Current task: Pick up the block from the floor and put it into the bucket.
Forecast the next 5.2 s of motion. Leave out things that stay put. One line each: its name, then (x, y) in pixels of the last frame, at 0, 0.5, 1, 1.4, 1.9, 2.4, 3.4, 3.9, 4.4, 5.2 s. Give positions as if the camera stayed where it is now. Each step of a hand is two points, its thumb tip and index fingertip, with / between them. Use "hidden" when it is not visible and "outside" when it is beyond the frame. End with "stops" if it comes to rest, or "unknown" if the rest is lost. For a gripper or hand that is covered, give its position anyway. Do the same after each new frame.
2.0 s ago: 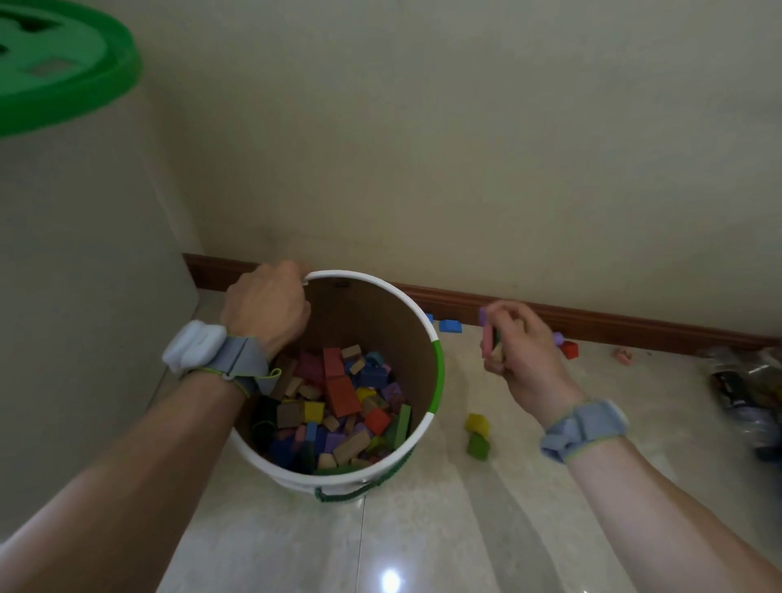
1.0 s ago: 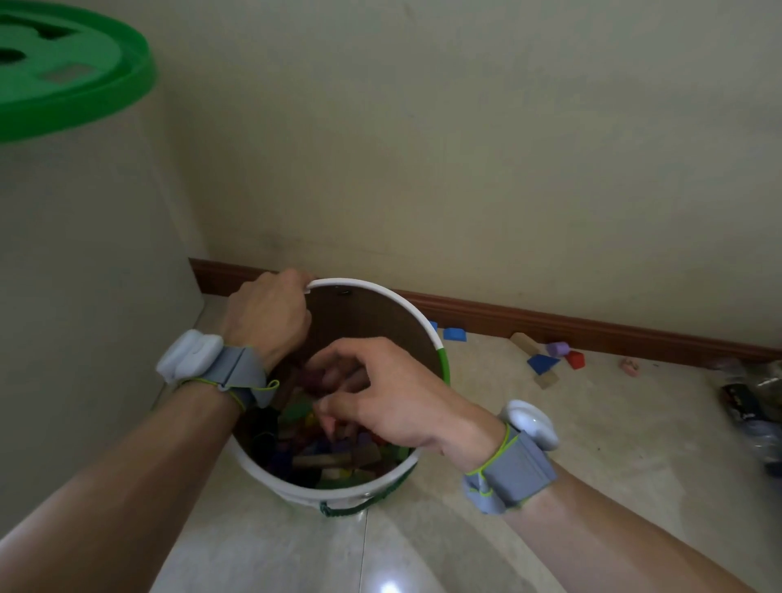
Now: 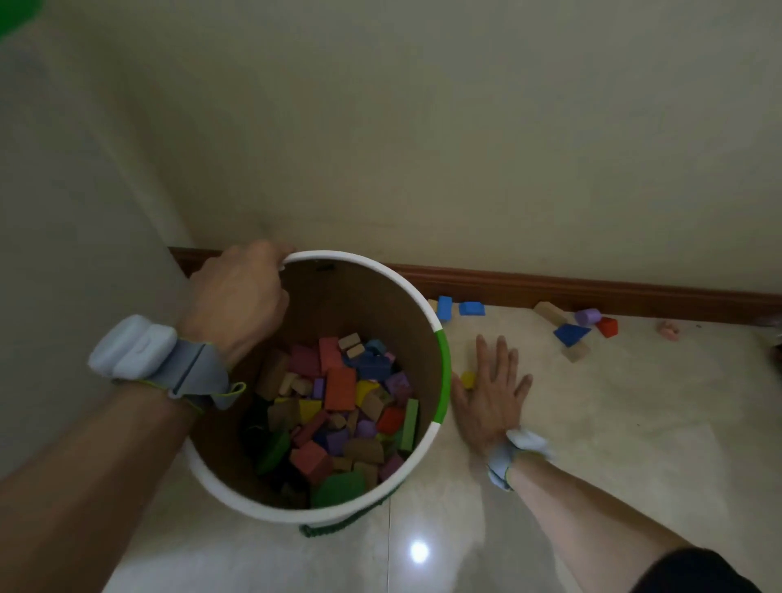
white toy block bucket: (320, 388) (318, 390) (318, 388) (320, 383) (326, 382) (340, 387) (343, 394) (347, 392) (369, 385) (434, 370)
handful of yellow, green and blue blocks: (469, 381) (455, 310) (469, 316) (478, 350) (485, 390) (524, 372) (397, 334) (420, 374) stops
blue rectangular block: (472, 308) (465, 301) (473, 308) (478, 340) (485, 390) (495, 457) (495, 457) (495, 457) (511, 423) (583, 317)
left hand: (272, 283)/(279, 257) (278, 272)/(294, 242) (277, 271)/(294, 247) (277, 272)/(289, 248) (279, 279)/(286, 251) (289, 290)/(297, 260) (289, 288)/(293, 269) (303, 287)/(297, 267) (358, 271)/(357, 252) (437, 245)/(440, 236)
right hand: (453, 372)/(482, 338) (422, 329)/(432, 302) (437, 326)/(452, 319) (448, 353)/(466, 342) (459, 413)/(479, 395) (501, 364)/(510, 380) (358, 369)/(350, 367) (519, 283)/(502, 271) (508, 426)/(511, 417) (548, 327)/(563, 313)

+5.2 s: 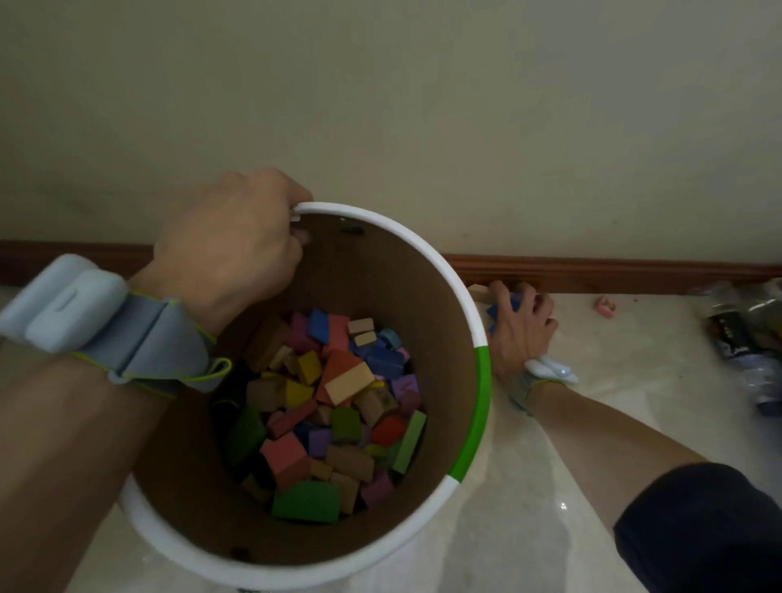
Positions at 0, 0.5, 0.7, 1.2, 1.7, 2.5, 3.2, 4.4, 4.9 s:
white toy block bucket: (305, 397) (315, 394) (315, 389) (326, 381) (320, 420) (312, 441) (290, 435) (353, 373) (356, 373)
blue rectangular block: (513, 301) (514, 303) hidden hidden hidden hidden (351, 411) stops
handful of blue and purple blocks: (501, 309) (507, 309) (510, 318) (524, 365) (513, 396) (382, 409) (380, 365) stops
plain wooden blocks: (480, 293) (485, 294) hidden hidden hidden hidden (474, 317) hidden (530, 245)
left hand: (302, 226)/(307, 213) (308, 226)/(314, 211) (308, 226)/(312, 210) (301, 233)/(307, 205) (266, 278)/(283, 253) (243, 289)/(269, 260) (238, 287)/(254, 252) (299, 239)/(298, 205) (301, 240)/(298, 202)
right hand: (477, 314)/(495, 296) (483, 309)/(497, 306) (481, 333)/(493, 316) (504, 376)/(509, 371) (504, 418)/(503, 416) (265, 542)/(303, 529) (465, 382)/(486, 366) (483, 356)/(479, 345) (530, 246)/(537, 218)

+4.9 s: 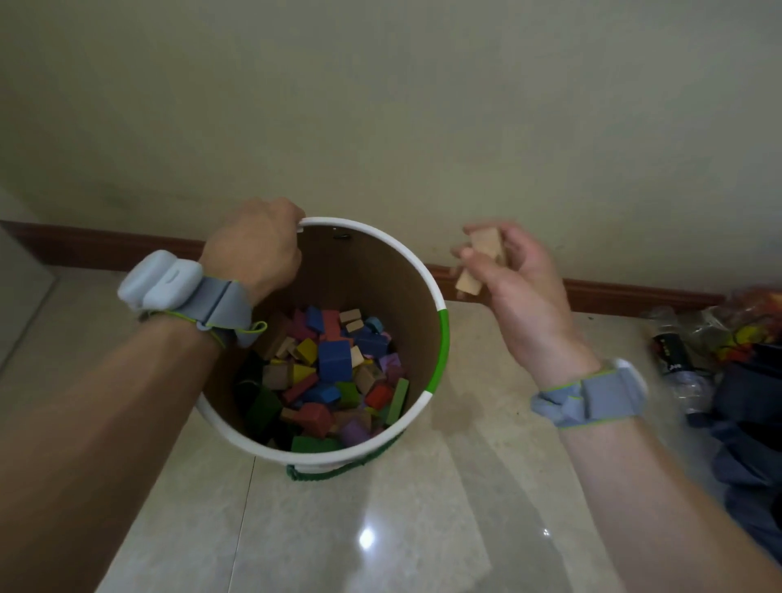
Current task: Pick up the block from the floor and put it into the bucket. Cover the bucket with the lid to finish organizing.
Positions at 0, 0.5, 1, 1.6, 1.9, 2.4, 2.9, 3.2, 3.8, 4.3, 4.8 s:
white toy block bucket: (323, 345) (348, 347) (377, 348) (386, 350) (388, 346) (300, 356) (41, 362) hidden hidden hidden hidden
green shape-sorter lid: hidden hidden hidden hidden hidden hidden outside outside outside (157, 298) (156, 315)
plain wooden blocks: (480, 258) (392, 304) (381, 391) (381, 391) (381, 391) (381, 391) (381, 391) (381, 391) (381, 391) hidden hidden
red block and small pink piece: (524, 323) (524, 323) (522, 320) (518, 329) (516, 334) (339, 267) (38, 319) (38, 319) (38, 319) hidden hidden
left hand: (288, 239)/(289, 210) (323, 241)/(325, 219) (352, 239)/(353, 212) (357, 240)/(361, 214) (353, 241)/(366, 218) (230, 265)/(242, 241) outside unknown
right hand: (460, 254)/(464, 233) (392, 301)/(377, 281) (533, 299)/(558, 293) (514, 338)/(510, 328) (509, 339)/(513, 335) (326, 279)/(338, 247) (165, 269)/(168, 254) (36, 230)/(20, 240) (138, 47)/(190, 35) (253, 233)/(255, 217) (244, 252)/(240, 246)

